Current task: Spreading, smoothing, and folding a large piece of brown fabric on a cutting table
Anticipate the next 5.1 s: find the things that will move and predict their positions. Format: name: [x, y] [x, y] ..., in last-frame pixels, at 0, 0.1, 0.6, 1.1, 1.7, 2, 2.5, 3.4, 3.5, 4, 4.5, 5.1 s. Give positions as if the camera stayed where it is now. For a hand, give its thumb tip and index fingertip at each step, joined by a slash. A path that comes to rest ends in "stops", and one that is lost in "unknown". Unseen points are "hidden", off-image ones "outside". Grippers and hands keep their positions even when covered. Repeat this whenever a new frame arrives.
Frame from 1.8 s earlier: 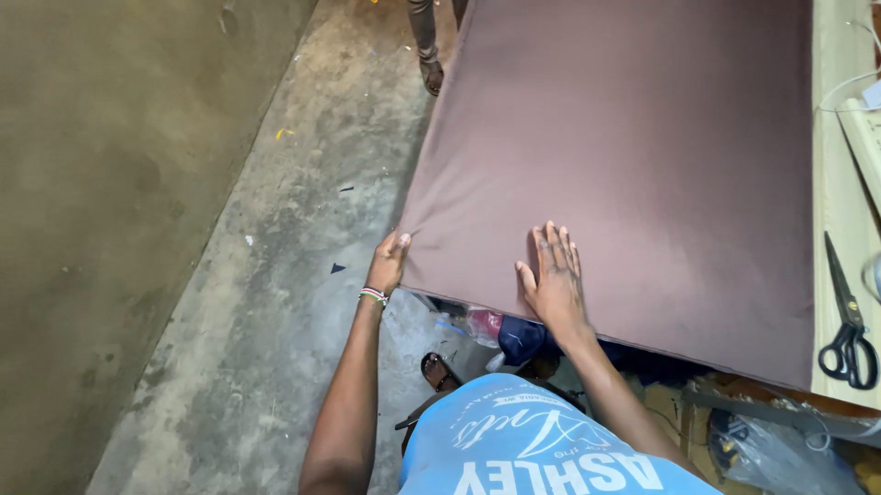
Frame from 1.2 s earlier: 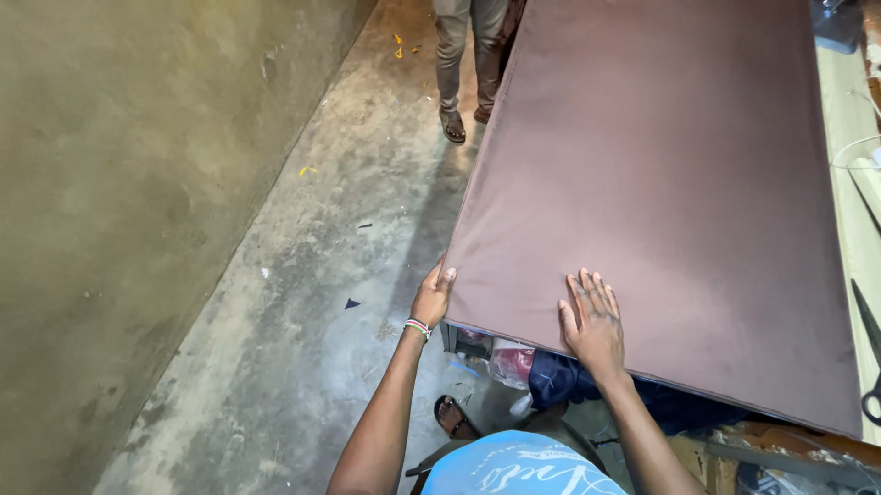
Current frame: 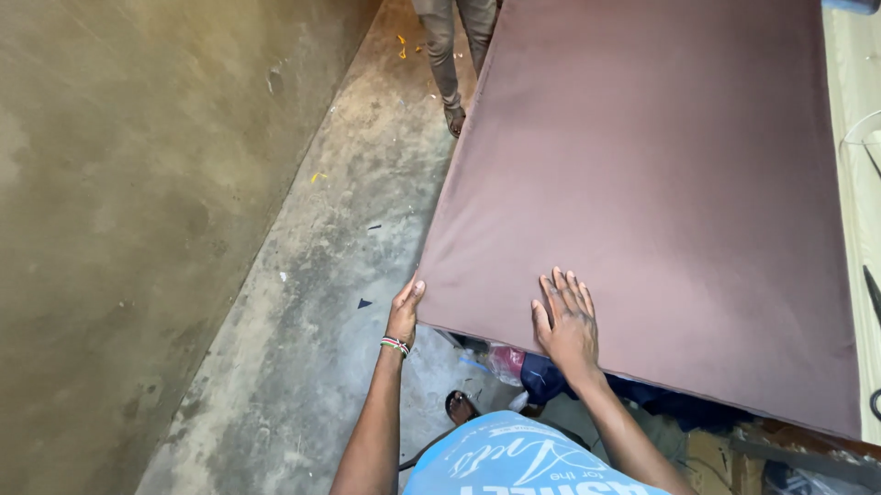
brown fabric sheet: [661, 172] [661, 176] [654, 188] [614, 154] stops
left hand: [424, 281]/[421, 266] [425, 281]/[422, 266] [420, 283]/[420, 270] [417, 281]/[418, 266] [417, 279]/[419, 260] [413, 276]/[417, 263] [409, 280]/[413, 264] [409, 283]/[411, 265] [409, 283]/[411, 265] [409, 280]/[412, 264] [408, 278]/[413, 265] [402, 279]/[413, 267]
right hand: [534, 305]/[542, 279] [536, 304]/[544, 278] [536, 301]/[543, 276] [526, 301]/[530, 279] [508, 324]/[516, 301] [508, 325]/[515, 302] stops

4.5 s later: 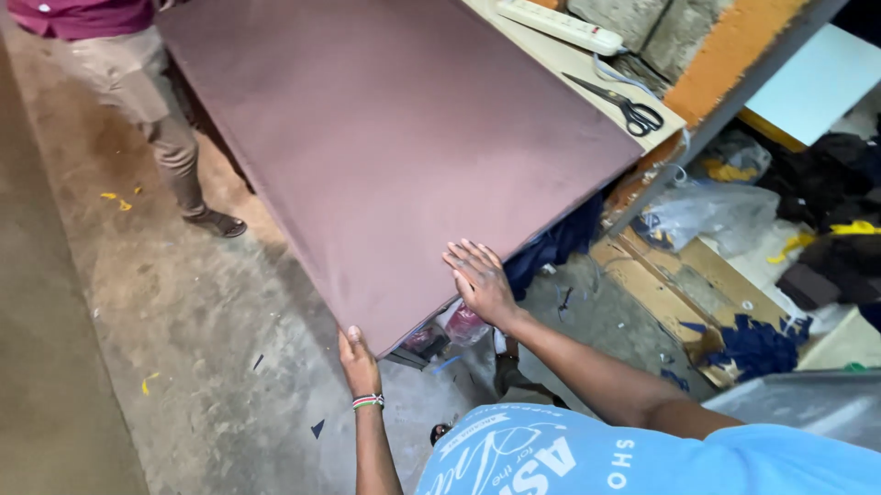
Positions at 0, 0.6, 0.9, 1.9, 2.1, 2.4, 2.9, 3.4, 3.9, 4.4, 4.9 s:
brown fabric sheet: hidden hidden hidden hidden hidden [159, 90] [159, 90] [159, 90] [159, 90] [219, 425] [223, 454]
left hand: [351, 326]/[343, 316] [349, 329]/[345, 315] [355, 330]/[349, 323] [358, 324]/[345, 315] [358, 321]/[346, 310] [356, 314]/[344, 303] [365, 329]/[355, 319] [341, 415]/[350, 400] outside/[51, 434] outside/[221, 469] outside
right hand: [453, 271]/[442, 256] [456, 273]/[445, 257] [457, 273]/[444, 259] [424, 300]/[413, 268] [408, 316]/[391, 284] [399, 319]/[382, 285] [384, 363]/[366, 328] [356, 470]/[344, 450] [279, 313]/[268, 298] [244, 430]/[242, 415] [272, 441]/[266, 439]

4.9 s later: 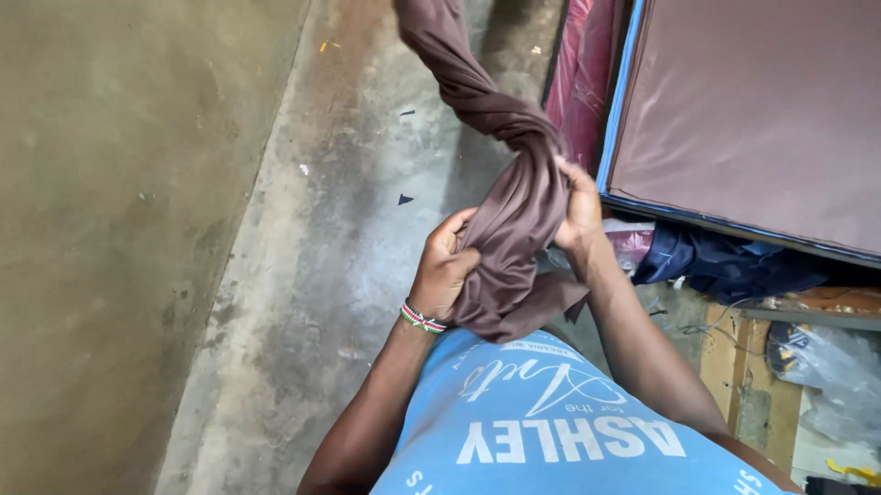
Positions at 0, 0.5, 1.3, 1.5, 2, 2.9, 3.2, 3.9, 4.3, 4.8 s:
brown fabric sheet: [516, 138] [524, 143] [539, 120] [443, 106] [581, 77] [525, 34] [569, 27] [495, 35] [531, 76] [498, 91]
left hand: [479, 258]/[487, 208] [387, 224]/[378, 208] [507, 283]/[514, 255] [520, 250]/[532, 221] [546, 256]/[557, 248] [501, 204]/[515, 194] [336, 175]/[353, 173] [489, 103]/[487, 103] [438, 141]/[435, 136] [495, 204]/[488, 193]
right hand: [544, 167]/[534, 161] [641, 214]/[626, 204] [570, 97]/[579, 99] [387, 280]/[380, 255] [512, 155]/[551, 110] [551, 61]/[544, 44] [607, 101]/[575, 84] [498, 155]/[482, 155] [612, 165]/[609, 155] [501, 294]/[506, 305]

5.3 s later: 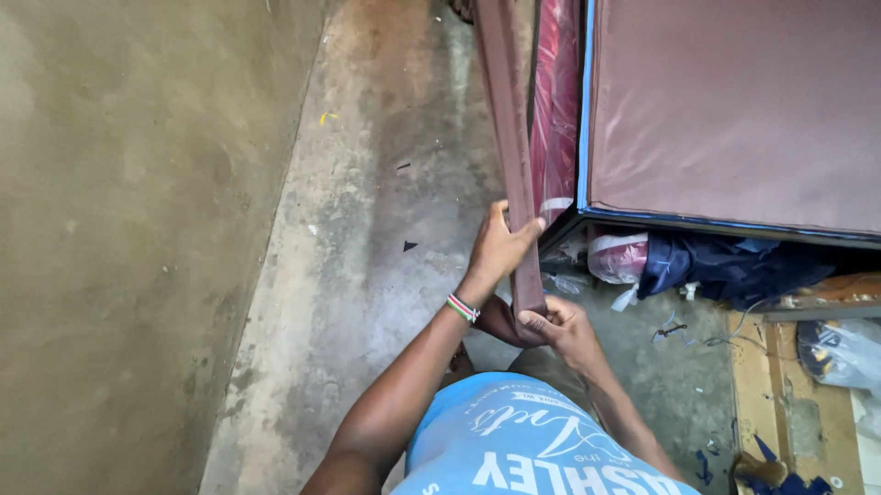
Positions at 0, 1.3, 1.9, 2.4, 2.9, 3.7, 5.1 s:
brown fabric sheet: [512, 138] [544, 153] [512, 125] [548, 119] [554, 122] [514, 169] hidden
left hand: [541, 227]/[512, 210] [337, 290]/[335, 266] [513, 226]/[509, 218] [522, 235]/[528, 233] [514, 249]/[523, 248] [501, 270]/[502, 264] unknown
right hand: [518, 315]/[523, 318] [742, 270]/[730, 288] [551, 267]/[556, 276] [543, 261]/[546, 256] [546, 275]/[537, 266] [529, 286]/[526, 280] [500, 269]/[484, 280]

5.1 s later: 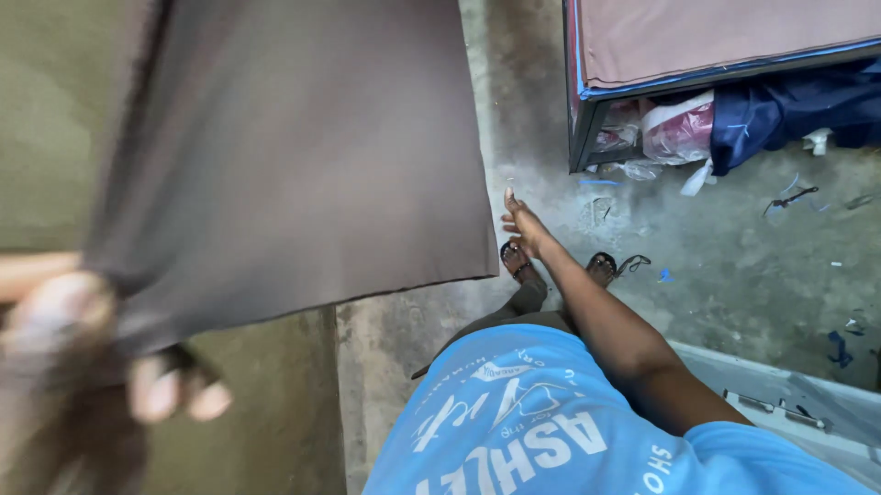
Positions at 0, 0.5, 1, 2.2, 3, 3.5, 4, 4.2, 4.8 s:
brown fabric sheet: hidden [219, 150] [299, 45] outside outside outside outside outside outside
right hand: [506, 189]/[502, 202] [451, 209]/[439, 205] [573, 156]/[577, 172] outside outside outside outside outside outside

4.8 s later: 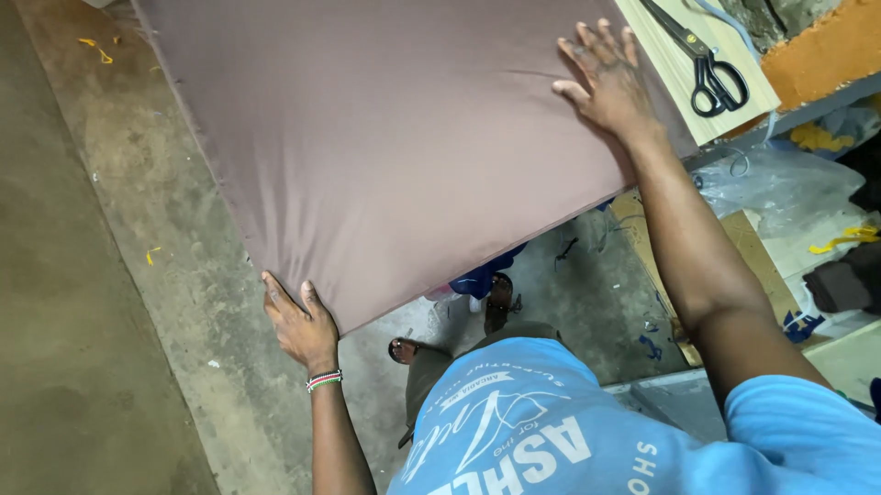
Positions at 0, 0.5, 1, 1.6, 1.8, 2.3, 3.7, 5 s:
brown fabric sheet: [399, 117] [429, 90] [400, 56] [374, 54] stops
left hand: [304, 283]/[263, 275] [285, 315]/[266, 292] [297, 314]/[280, 288] [283, 315]/[270, 292] [282, 320]/[264, 295] [282, 322]/[263, 300] [298, 316]/[267, 291] [238, 422]/[252, 412]
right hand: [564, 75]/[573, 37] [587, 66]/[595, 32] [586, 76]/[597, 36] [230, 306]/[221, 265] [232, 302]/[223, 274] [234, 300]/[224, 278] [273, 376]/[255, 352] [296, 451]/[286, 429]

